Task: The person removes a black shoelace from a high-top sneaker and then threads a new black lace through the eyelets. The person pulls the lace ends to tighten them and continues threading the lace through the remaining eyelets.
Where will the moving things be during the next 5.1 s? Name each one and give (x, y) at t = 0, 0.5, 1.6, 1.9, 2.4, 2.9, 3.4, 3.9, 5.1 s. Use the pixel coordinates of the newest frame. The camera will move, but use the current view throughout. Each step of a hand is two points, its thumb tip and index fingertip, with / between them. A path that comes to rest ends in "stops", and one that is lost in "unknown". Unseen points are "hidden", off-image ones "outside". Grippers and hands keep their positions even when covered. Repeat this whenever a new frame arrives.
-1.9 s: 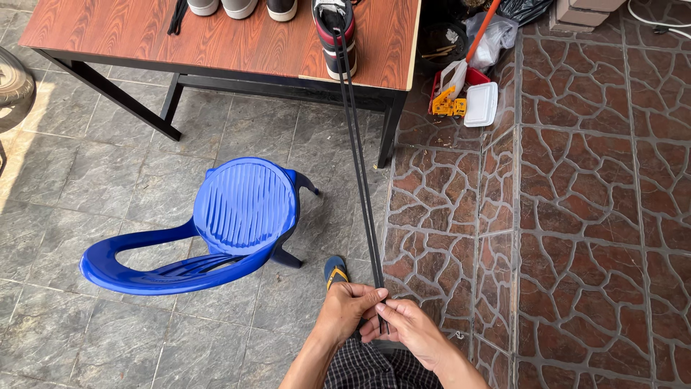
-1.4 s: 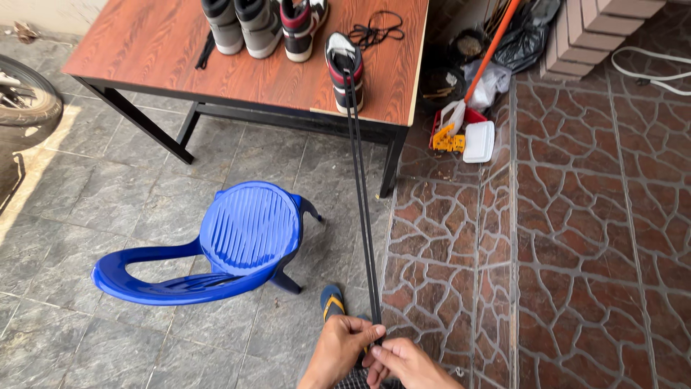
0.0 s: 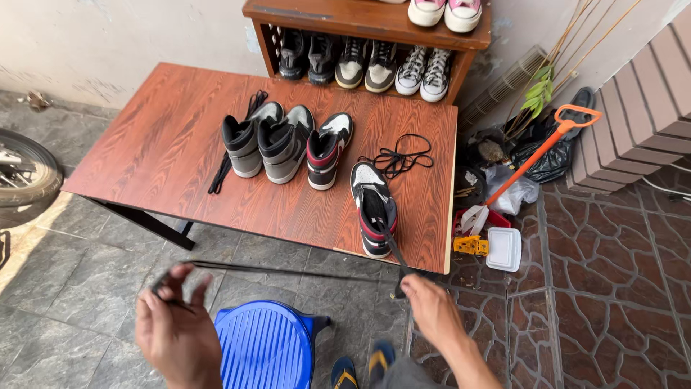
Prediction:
black shoelace: (345, 278) (346, 182) (370, 172) (357, 163) (364, 168) (346, 181) (340, 188) (382, 141) (353, 167)
white, black and red high-top sneaker: (374, 209) (374, 209) (374, 209) (374, 209) (374, 209) (368, 208) (368, 197) (369, 172) (369, 172)
left hand: (147, 299)/(167, 299) (199, 219)/(214, 219) (262, 188)/(263, 188) (290, 183)/(281, 163) (358, 166)/(352, 180) (290, 168)/(286, 186) (284, 188)/(279, 204) (323, 178)/(317, 195) (364, 164)/(364, 178)
right hand: (404, 285)/(406, 282) (407, 163)/(401, 160) (460, 149)/(454, 151) (423, 171)/(421, 168) (404, 167)/(402, 161) (381, 193)/(377, 190) (361, 183)/(369, 195) (455, 106)/(443, 122) (376, 180)/(374, 184)

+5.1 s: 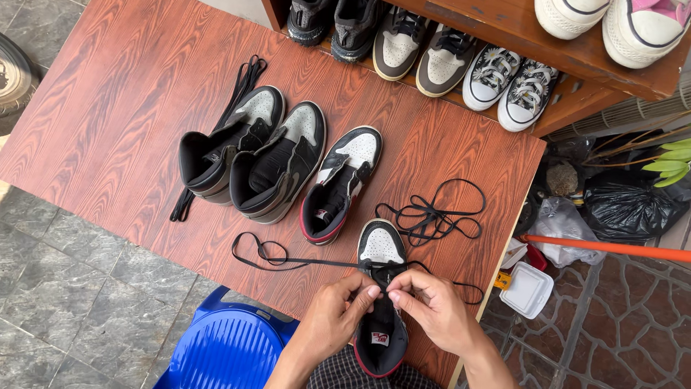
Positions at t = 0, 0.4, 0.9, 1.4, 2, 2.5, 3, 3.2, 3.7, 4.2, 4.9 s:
black shoelace: (362, 267) (365, 267) (366, 264) (348, 250) (340, 246) (342, 245) (351, 251) (353, 254) (356, 255) (355, 255) (362, 262)
white, black and red high-top sneaker: (381, 299) (381, 299) (381, 299) (377, 289) (373, 287) (373, 288) (374, 288) (374, 289) (376, 292) stops
left hand: (376, 288)/(374, 299) (380, 287)/(376, 293) (374, 277)/(375, 282) (360, 271)/(360, 256) (373, 283)/(364, 260) (369, 281)/(360, 261) (364, 285)/(355, 255) (362, 286)/(357, 259) stops
right hand: (391, 296)/(388, 296) (392, 295)/(390, 298) (400, 285)/(399, 283) (381, 262)/(387, 260) (371, 256)/(376, 244) (370, 252)/(371, 247) (381, 267)/(381, 260) (374, 271)/(375, 264) (371, 274)/(371, 266) (371, 271)/(372, 266) (402, 386)/(411, 380)

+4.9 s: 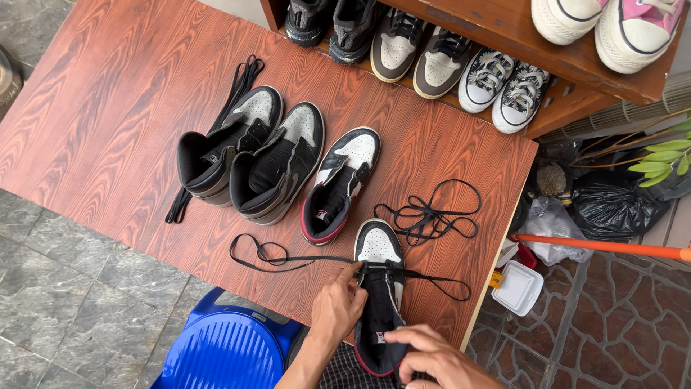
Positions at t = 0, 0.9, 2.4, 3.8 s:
black shoelace: (362, 265) (354, 266) (348, 275) (347, 262)
left hand: (358, 290)/(356, 264) (365, 305)/(345, 297) (292, 332)/(284, 311) (352, 263)/(349, 264)
right hand: (404, 388)/(412, 382) outside/(378, 388) (357, 297)/(374, 288) (356, 301)/(372, 291)

